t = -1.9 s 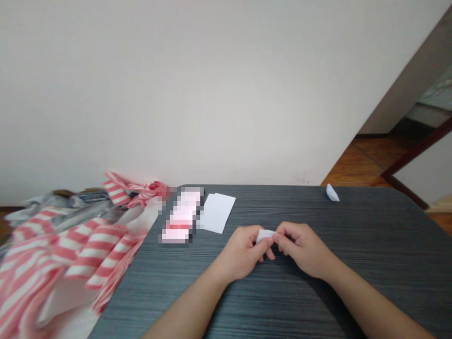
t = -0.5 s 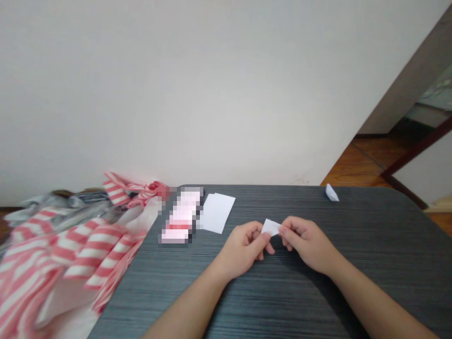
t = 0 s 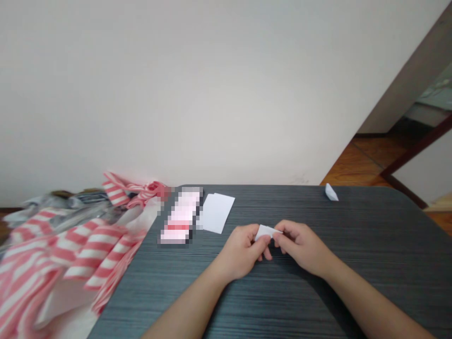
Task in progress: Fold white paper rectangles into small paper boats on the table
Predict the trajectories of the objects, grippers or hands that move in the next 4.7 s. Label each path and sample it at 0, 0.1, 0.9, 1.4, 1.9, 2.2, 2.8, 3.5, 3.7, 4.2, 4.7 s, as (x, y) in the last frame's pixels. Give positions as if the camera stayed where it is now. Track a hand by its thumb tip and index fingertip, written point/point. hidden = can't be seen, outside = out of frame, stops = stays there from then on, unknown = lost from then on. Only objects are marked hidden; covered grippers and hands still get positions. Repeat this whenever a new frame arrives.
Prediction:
partly folded white paper: (266, 232) (267, 232) (266, 232) (265, 239) (268, 242) (268, 240) (269, 244) (269, 235) (269, 233) (275, 243) (275, 245)
left hand: (272, 238)/(272, 249) (272, 238)/(271, 250) (271, 238)/(272, 249) (270, 237)/(269, 246) (269, 235)/(268, 246) (269, 233)/(268, 244) (272, 236)/(278, 250) (272, 237)/(275, 241) (272, 236)/(274, 234) (272, 238)/(265, 243) (273, 238)/(267, 244)
right hand: (274, 236)/(275, 245) (273, 238)/(275, 245) (278, 234)/(281, 244) (274, 240)/(276, 248) (277, 238)/(280, 245) (278, 235)/(281, 243) (278, 233)/(277, 241) (277, 236)/(267, 233) (277, 235)/(269, 233) (277, 233)/(277, 239) (276, 232)/(279, 240)

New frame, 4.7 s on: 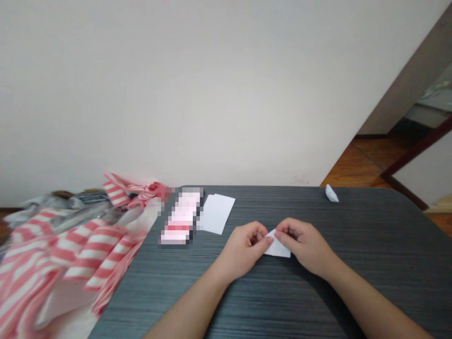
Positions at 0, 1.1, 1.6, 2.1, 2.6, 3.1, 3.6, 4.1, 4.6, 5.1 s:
partly folded white paper: (276, 246) (269, 238) (273, 234) (271, 241) (269, 241) (269, 243) (270, 238) stops
left hand: (273, 239)/(267, 245) (269, 234)/(265, 246) (268, 230)/(269, 244) (272, 235)/(270, 246) (270, 232)/(269, 247) (272, 235)/(266, 250) (275, 243)/(269, 249) (270, 238)/(269, 248) (272, 240)/(275, 252) (273, 238)/(273, 251)
right hand: (277, 233)/(280, 241) (276, 236)/(280, 248) (279, 232)/(287, 245) (276, 238)/(284, 251) (276, 252)/(274, 248) (277, 242)/(277, 247) (277, 235)/(279, 242) (276, 239)/(277, 245) (276, 236)/(279, 249) (275, 237)/(277, 250)

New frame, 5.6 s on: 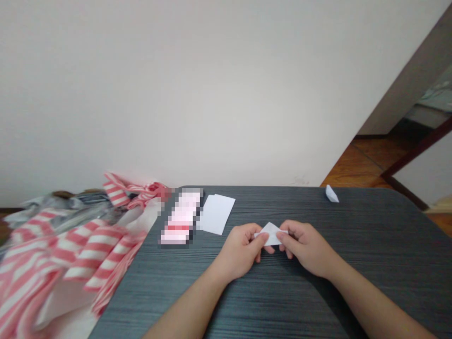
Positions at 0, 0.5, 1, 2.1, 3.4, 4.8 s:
partly folded white paper: (271, 234) (273, 235) (274, 233) (273, 228) (265, 221) (266, 238)
left hand: (270, 235)/(270, 248) (272, 236)/(272, 251) (268, 233)/(268, 246) (265, 227)/(262, 237) (269, 231)/(273, 231) (267, 234)/(267, 242)
right hand: (277, 235)/(282, 247) (274, 238)/(277, 247) (275, 236)/(282, 246) (281, 228)/(287, 243) (275, 239)/(264, 230) (277, 246)/(269, 242)

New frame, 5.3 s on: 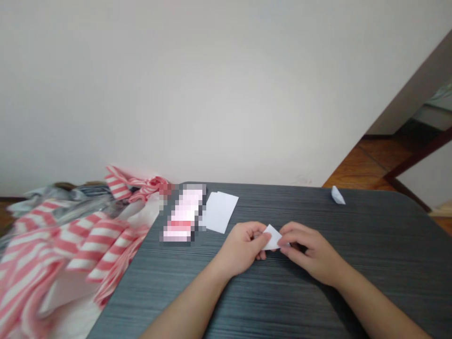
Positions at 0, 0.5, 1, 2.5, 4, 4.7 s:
left hand: (275, 236)/(275, 243) (279, 250)/(278, 244) (275, 243)/(278, 251) (272, 243)/(273, 255) (276, 247)/(276, 260) (276, 244)/(277, 255)
right hand: (283, 249)/(278, 250) (284, 237)/(282, 240) (287, 239)/(286, 243) (282, 240)/(290, 252) (278, 245)/(285, 258) (281, 243)/(286, 254)

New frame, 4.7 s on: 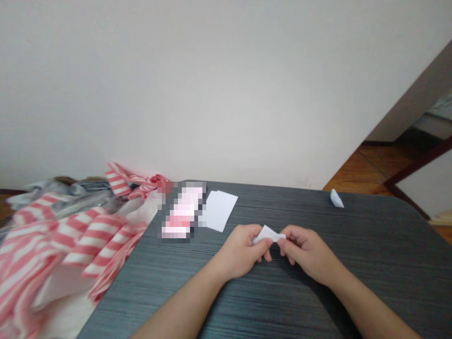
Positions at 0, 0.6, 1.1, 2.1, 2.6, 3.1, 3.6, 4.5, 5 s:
partly folded white paper: (268, 234) (268, 234) (269, 235) (278, 229) (278, 229) (275, 226) (276, 228) (275, 229) (272, 235)
left hand: (273, 241)/(273, 251) (271, 241)/(272, 252) (273, 243)/(271, 257) (272, 234)/(271, 247) (271, 232)/(268, 244) (267, 229)/(265, 241) (271, 231)/(269, 245) (271, 233)/(272, 232) (270, 235)/(271, 237)
right hand: (278, 240)/(282, 252) (279, 239)/(287, 251) (276, 243)/(281, 254) (283, 235)/(291, 248) (284, 234)/(292, 247) (285, 230)/(292, 244) (286, 231)/(294, 246) (285, 232)/(291, 247) (287, 232)/(284, 241)

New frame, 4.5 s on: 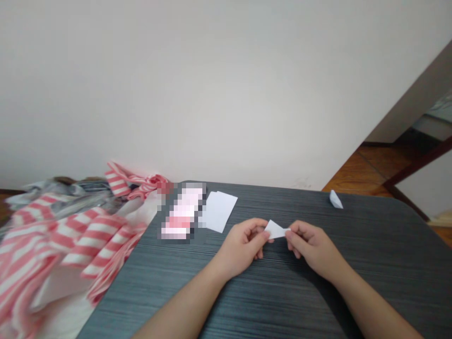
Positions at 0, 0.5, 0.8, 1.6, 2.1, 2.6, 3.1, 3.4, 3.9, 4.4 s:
left hand: (271, 233)/(272, 232) (270, 235)/(270, 238) (270, 236)/(272, 238) (270, 240)/(275, 240) (272, 243)/(276, 245) (269, 234)/(267, 239) (271, 234)/(268, 238) (271, 233)/(270, 237) (271, 235)/(274, 241) (272, 240)/(277, 243)
right hand: (285, 233)/(290, 247) (287, 233)/(283, 242) (284, 239)/(284, 246) (286, 235)/(287, 248) (284, 234)/(287, 248) (286, 243)/(276, 241) (285, 243)/(272, 233) (285, 243)/(272, 233) (283, 239)/(276, 239) (283, 236)/(280, 241)

